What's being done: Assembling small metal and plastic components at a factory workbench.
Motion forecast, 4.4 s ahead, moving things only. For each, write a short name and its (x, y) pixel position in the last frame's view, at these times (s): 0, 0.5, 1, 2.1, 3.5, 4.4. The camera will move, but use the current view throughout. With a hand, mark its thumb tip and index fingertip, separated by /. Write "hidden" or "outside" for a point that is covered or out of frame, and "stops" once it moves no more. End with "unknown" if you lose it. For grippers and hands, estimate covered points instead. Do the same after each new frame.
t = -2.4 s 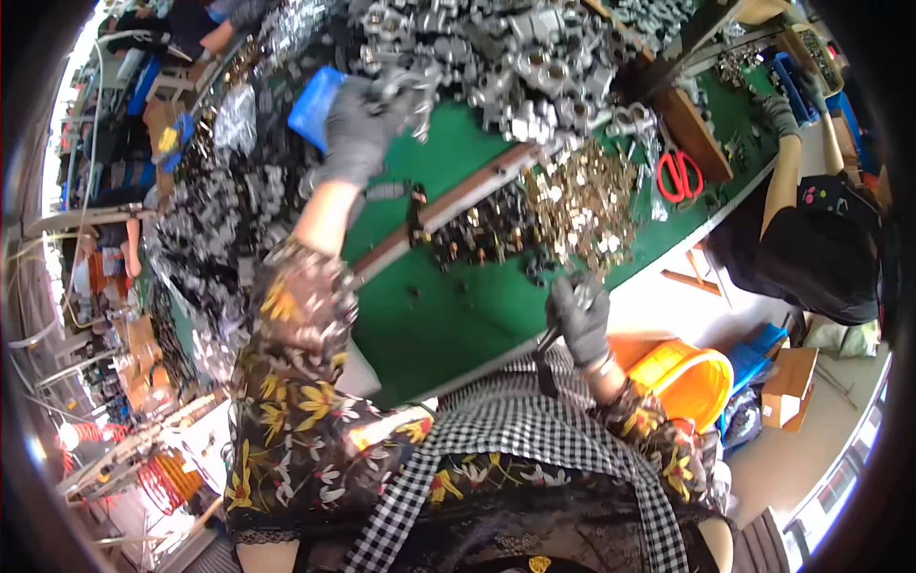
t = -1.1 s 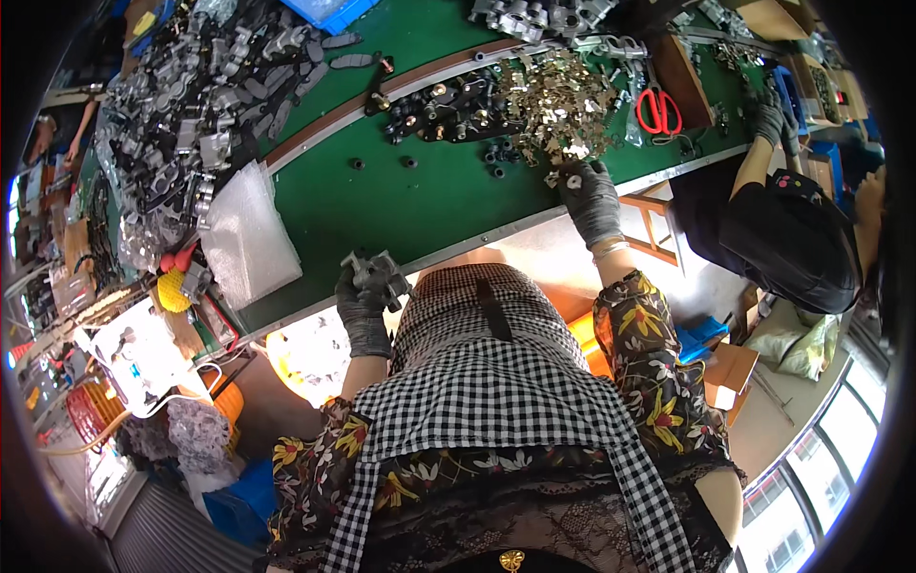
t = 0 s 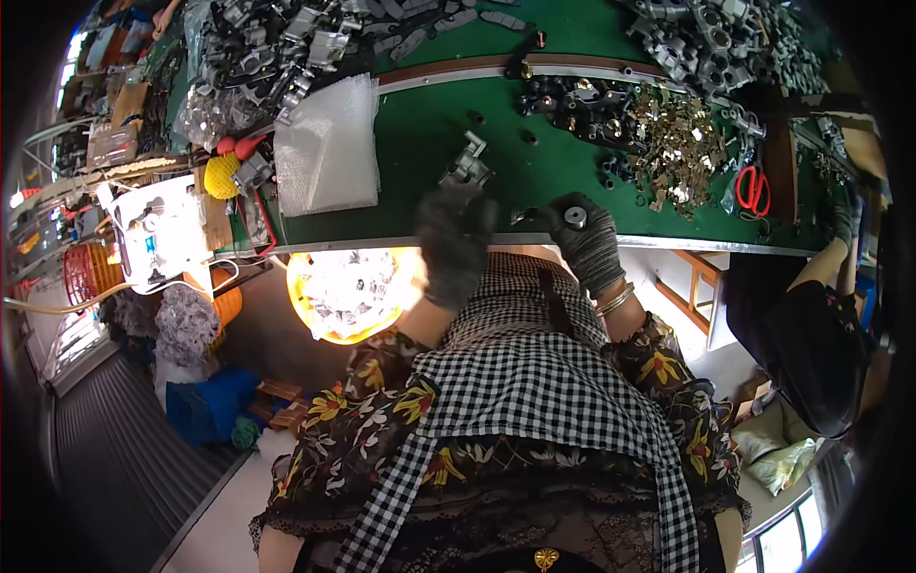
metal-capped screwdriver: (575, 218) (545, 190) (518, 176) (516, 173) (520, 171) (541, 171)
grey metal caliper body: (467, 169) (481, 187) (489, 203) (490, 198) (492, 216) (508, 220)
brass spring clip: (518, 218) (499, 196) hidden (497, 212) hidden hidden
left hand: (486, 198)/(471, 185) (490, 165)/(496, 179) (498, 181)/(497, 198) (501, 211)/(498, 200) (497, 195)/(504, 205) (498, 206)/(497, 217)
right hand: (540, 214)/(549, 213) (521, 195)/(520, 182) (513, 197)/(524, 190) (500, 200)/(519, 190) (498, 182)/(507, 162) (553, 144)/(541, 174)

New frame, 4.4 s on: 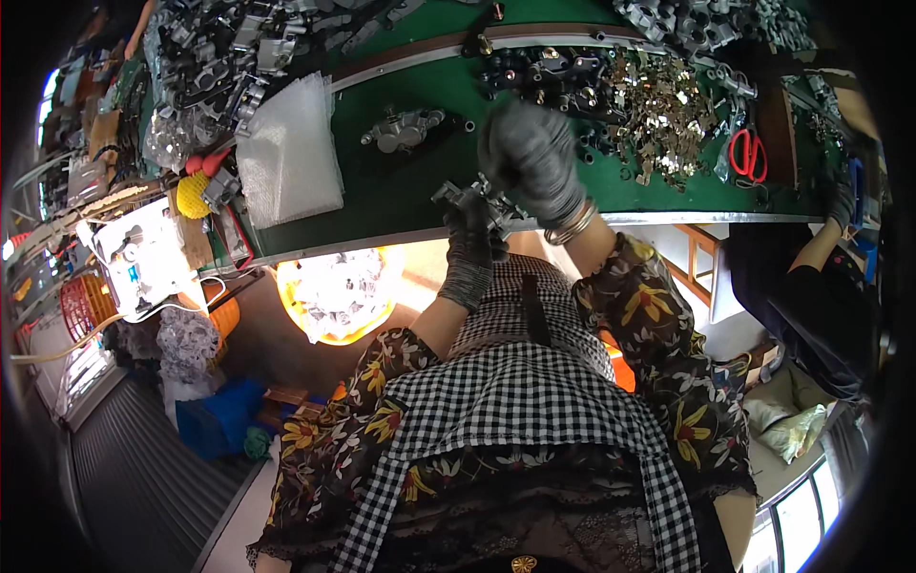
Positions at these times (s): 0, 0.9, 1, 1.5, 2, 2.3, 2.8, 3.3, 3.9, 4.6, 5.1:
metal-capped screwdriver: (501, 155) (554, 179) (538, 190) (494, 215) (591, 181) (565, 197) (553, 184) (617, 181) (610, 237) (534, 261) (664, 188)
grey metal caliper body: (482, 206) (473, 231) (472, 236) (466, 241) outside outside outside outside outside hidden hidden
grey metal caliper body: hidden hidden hidden hidden hidden hidden hidden outside (584, 1) (460, 245) (462, 233)
left hand: (470, 193)/(472, 203) (479, 247)/(476, 228) (484, 257)/(472, 231) (482, 247)/(469, 228) (424, 6)/(432, 1) outside outside outside (577, 25)/(585, 2) (425, 222)/(453, 213) (434, 218)/(453, 219)
right hand: (510, 123)/(503, 157) (504, 182)/(487, 176) (490, 197)/(477, 193) (454, 231)/(465, 225) (573, 160)/(568, 171) (530, 171)/(544, 176) (526, 158)/(540, 165) (594, 147)/(590, 166) (627, 158)/(613, 153) (474, 232)/(471, 220) (639, 176)/(649, 177)

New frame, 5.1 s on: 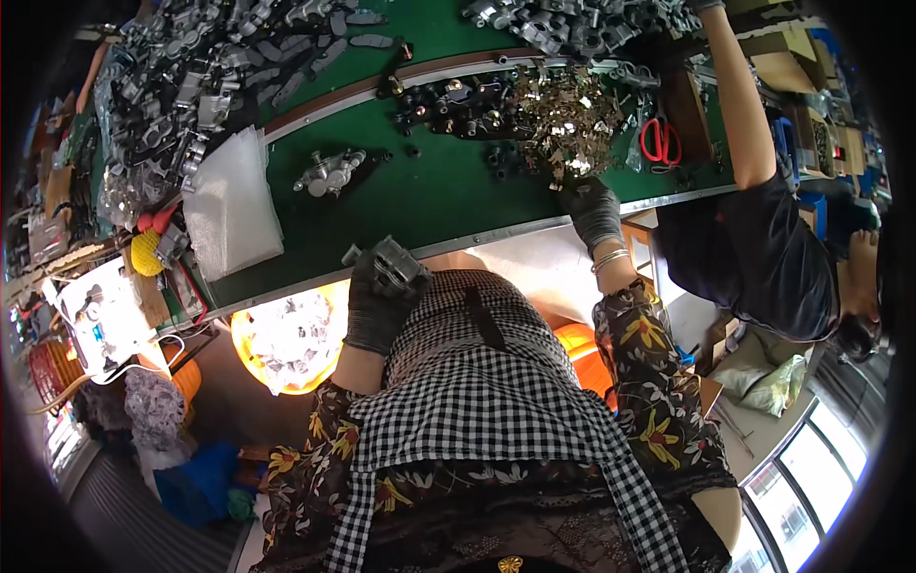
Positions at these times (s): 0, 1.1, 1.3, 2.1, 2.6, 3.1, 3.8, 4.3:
metal-capped screwdriver: (584, 192) (476, 248) (462, 241) (442, 248) (460, 218) (446, 226) (404, 239) (403, 242)
grey metal caliper body: (392, 266) (402, 235) (401, 231) (386, 218) (390, 226) (404, 238) (393, 268) (399, 266)
brass spring clip: (558, 183) (435, 254) (425, 259) (414, 240) (407, 228) (407, 237) hidden hidden
left hand: (364, 255)/(382, 254) (412, 245)/(412, 224) (404, 230)/(419, 220) (391, 211)/(407, 207) (370, 210)/(396, 208) (380, 198)/(420, 211) (379, 227)/(396, 254) (387, 236)/(408, 253)
right hand: (557, 185)/(568, 184) (443, 267)/(449, 263) (426, 262)/(429, 251) (407, 256)/(400, 238) (433, 224)/(420, 208) (428, 237)/(417, 220) (407, 247)/(409, 238) (408, 256)/(409, 245)

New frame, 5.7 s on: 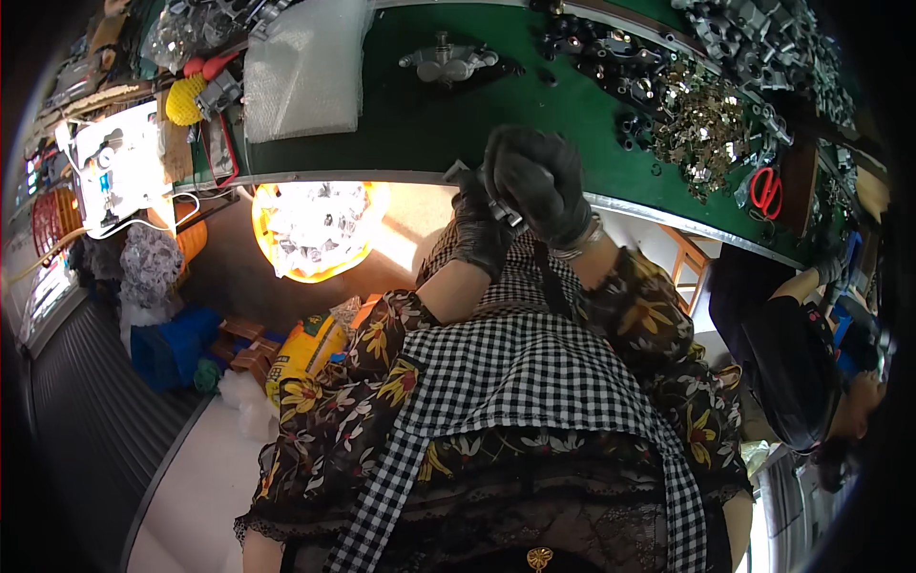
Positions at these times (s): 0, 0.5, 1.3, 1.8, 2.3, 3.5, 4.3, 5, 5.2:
metal-capped screwdriver: (515, 189) (514, 201) (617, 163) (590, 217) (625, 201) (640, 195) (567, 210) (710, 216) (709, 234)
grey metal caliper body: (490, 198) (477, 191) (492, 173) (562, 66) outside hidden hidden hidden hidden
grey metal caliper body: hidden hidden hidden hidden hidden outside (488, 165) (458, 192) (460, 192)
brass spring clip: hidden hidden (504, 169) (573, 71) hidden hidden hidden hidden hidden
left hand: (472, 168)/(495, 160) (466, 163)/(497, 157) (447, 151)/(498, 149) (521, 7)/(563, 39) unknown
right hand: (502, 169)/(499, 171) (496, 171)/(485, 162) (748, 176)/(698, 190) (606, 192)/(613, 180) (612, 180)/(606, 184) (631, 163)/(625, 178) (496, 143)/(497, 136) (701, 201)/(702, 201) (696, 210)/(698, 209)

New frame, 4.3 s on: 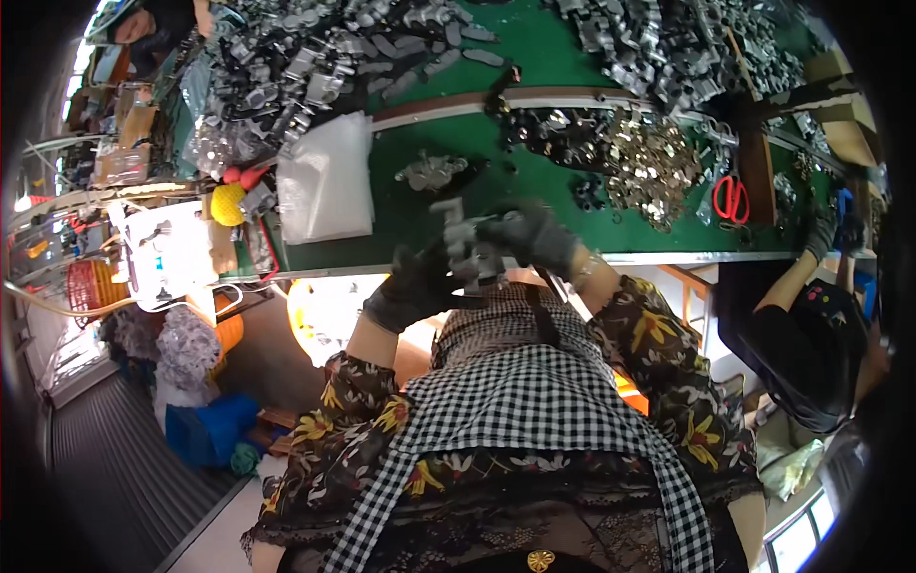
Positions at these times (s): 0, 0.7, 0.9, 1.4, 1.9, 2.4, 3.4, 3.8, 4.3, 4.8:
metal-capped screwdriver: (541, 269) (686, 242) (690, 258) (655, 295) (548, 287) (534, 234) (501, 248) (490, 251) (485, 249) (476, 238)
grey metal caliper body: (472, 246) (459, 272) (461, 272) (465, 269) (483, 240) (485, 239) (478, 265) (470, 264) stops
brass spring clip: hidden hidden (668, 238) (629, 239) (502, 235) (500, 236) (492, 274) (485, 273) hidden hidden
left hand: (433, 243)/(469, 237) (448, 257)/(457, 256) (453, 255)/(456, 260) (465, 256)/(467, 256) (479, 232)/(494, 227) (507, 246)/(499, 234) (493, 289)/(495, 275) (489, 289)/(490, 271) (476, 264)/(481, 250) (500, 269)/(499, 250)
right hand: (475, 228)/(478, 222) (673, 231)/(675, 230) (672, 241)/(676, 239) (646, 239)/(646, 242) (512, 242)/(520, 245) (506, 238)/(507, 222) (496, 255)/(500, 250) (483, 258)/(485, 244) (470, 241)/(466, 225) (452, 242)/(456, 246)

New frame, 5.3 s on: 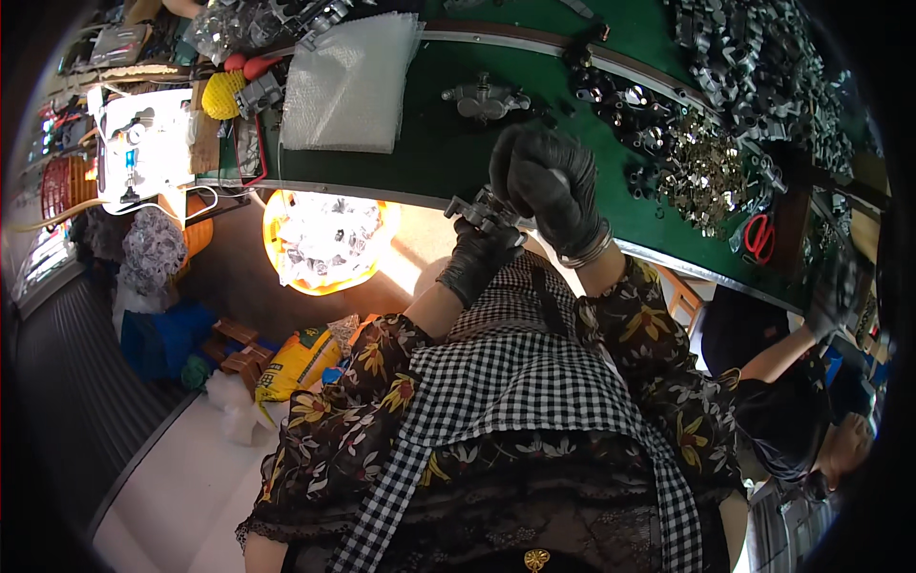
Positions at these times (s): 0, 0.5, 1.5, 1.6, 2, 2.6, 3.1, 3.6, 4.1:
metal-capped screwdriver: (551, 180) (567, 177) (623, 231) (625, 231) (628, 224) (643, 230) (698, 249) (707, 231) (663, 233)
grey metal caliper body: (487, 213) (489, 217) outside outside outside hidden hidden hidden hidden
grey metal caliper body: hidden hidden hidden hidden hidden (738, 51) (500, 206) (465, 199) (496, 193)
brass spring clip: hidden hidden hidden hidden hidden hidden hidden (683, 214) (636, 197)
left hand: (523, 243)/(517, 219) (513, 238)/(511, 216) outside outside outside (724, 58)/(738, 42) (490, 155)/(512, 178) (451, 177)/(465, 181) (490, 171)/(494, 170)
right hand: (524, 179)/(513, 185) (624, 156)/(588, 156) (613, 204)/(602, 216) (618, 200)/(605, 214) (616, 194)/(612, 200) (639, 197)/(637, 205) (693, 238)/(699, 237) (678, 221)/(690, 219) (648, 216)/(651, 215)

